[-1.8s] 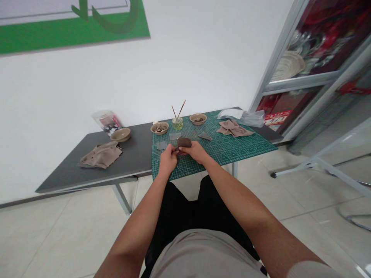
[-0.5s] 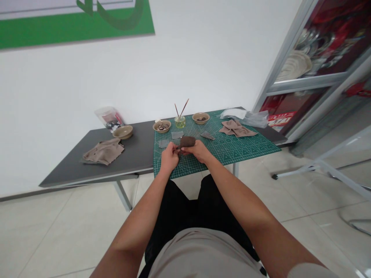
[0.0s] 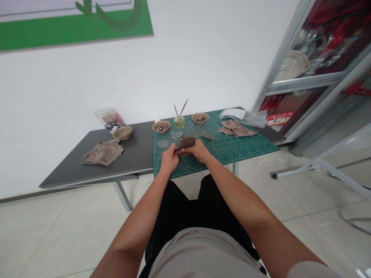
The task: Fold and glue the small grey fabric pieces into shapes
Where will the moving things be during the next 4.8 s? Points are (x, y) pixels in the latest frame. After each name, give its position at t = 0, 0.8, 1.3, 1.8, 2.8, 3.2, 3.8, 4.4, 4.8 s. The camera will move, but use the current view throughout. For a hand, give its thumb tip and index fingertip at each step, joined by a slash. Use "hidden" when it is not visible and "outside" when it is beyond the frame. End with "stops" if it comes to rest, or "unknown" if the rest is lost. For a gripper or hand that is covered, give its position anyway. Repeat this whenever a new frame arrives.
brown sheet with grey backing: (188, 142) (188, 142) (190, 139) (187, 143) (184, 148) (186, 147) (188, 150) stops
small dark brown workpiece: (179, 150) (179, 151) (182, 150) (170, 148) (174, 149) (179, 149) (183, 152) stops
left hand: (177, 152)/(178, 153) (177, 153)/(179, 154) (179, 154)/(181, 156) (175, 147)/(174, 148) (176, 151)/(178, 145) (184, 152)/(183, 143) (184, 153)/(187, 151) stops
right hand: (181, 151)/(181, 146) (182, 151)/(181, 146) (183, 147)/(183, 146) (191, 146)/(187, 133) (180, 151)/(179, 145) (187, 144)/(188, 145) (191, 150)/(188, 150) (189, 155)/(187, 155) (189, 151)/(186, 146)

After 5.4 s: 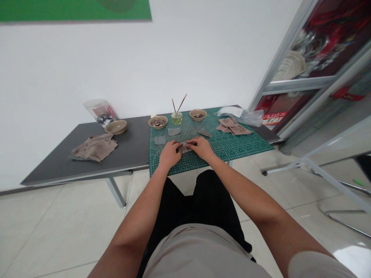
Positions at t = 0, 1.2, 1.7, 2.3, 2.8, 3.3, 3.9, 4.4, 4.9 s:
right hand: (187, 146)/(186, 144) (185, 151)/(183, 151) (186, 152)/(185, 152) (192, 152)/(190, 152) (185, 148)/(184, 149) (184, 152)/(182, 152) (184, 151)/(182, 151) (186, 151)/(184, 151) (189, 150)/(187, 150)

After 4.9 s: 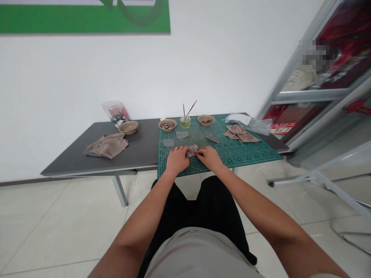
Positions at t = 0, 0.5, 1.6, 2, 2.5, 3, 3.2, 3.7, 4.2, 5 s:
brown sheet with grey backing: (193, 150) (193, 150) (189, 150) (189, 151) (194, 152) (204, 141) (212, 130) (223, 124) (208, 134) (205, 137)
small dark brown workpiece: (189, 154) (189, 154) (187, 155) (187, 155) (187, 154) (176, 149) (175, 149) (177, 149) stops
left hand: (186, 156)/(189, 151) (189, 155)/(191, 150) (185, 155)/(189, 148) (185, 155)/(189, 149) (187, 155)/(190, 150) (180, 149)/(179, 146) (180, 149)/(178, 146) (181, 150)/(180, 147) (182, 152)/(183, 146) (183, 152)/(183, 148)
right hand: (195, 154)/(193, 155) (195, 153)/(194, 154) (190, 153)/(188, 154) (190, 154)/(189, 154) (190, 155)/(189, 145) (196, 143)/(197, 140) (200, 135)/(201, 131) (204, 127)/(206, 122) (203, 139)/(206, 135) (201, 139)/(208, 126)

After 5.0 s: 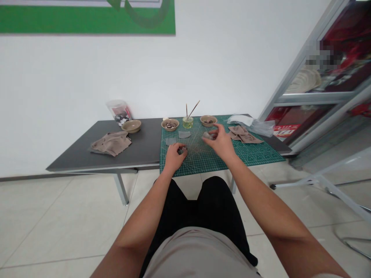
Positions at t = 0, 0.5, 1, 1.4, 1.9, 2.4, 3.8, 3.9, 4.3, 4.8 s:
brown sheet with grey backing: (210, 135) (209, 133) (200, 145) (208, 136) (204, 135) (209, 135) stops
small grey sheet: (184, 134) (184, 134) (184, 134) (184, 134) (184, 134) (184, 134) (185, 136) (189, 135) (197, 143) hidden
right hand: (204, 138)/(212, 125) (205, 135)/(214, 122) (193, 152)/(195, 144) (206, 140)/(203, 138) (203, 141)/(201, 136) (213, 138)/(210, 130) (188, 136)/(190, 134) (191, 134)/(193, 133) (199, 146)/(200, 145) unknown

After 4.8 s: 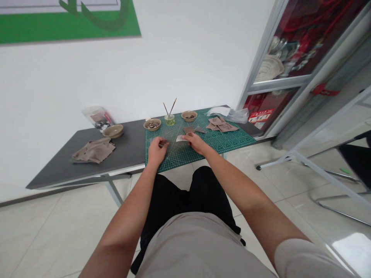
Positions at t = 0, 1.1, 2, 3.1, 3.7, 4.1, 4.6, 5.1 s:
small dark brown workpiece: (163, 143) (171, 141) stops
left hand: (167, 144)/(166, 142) (174, 143)/(173, 144) stops

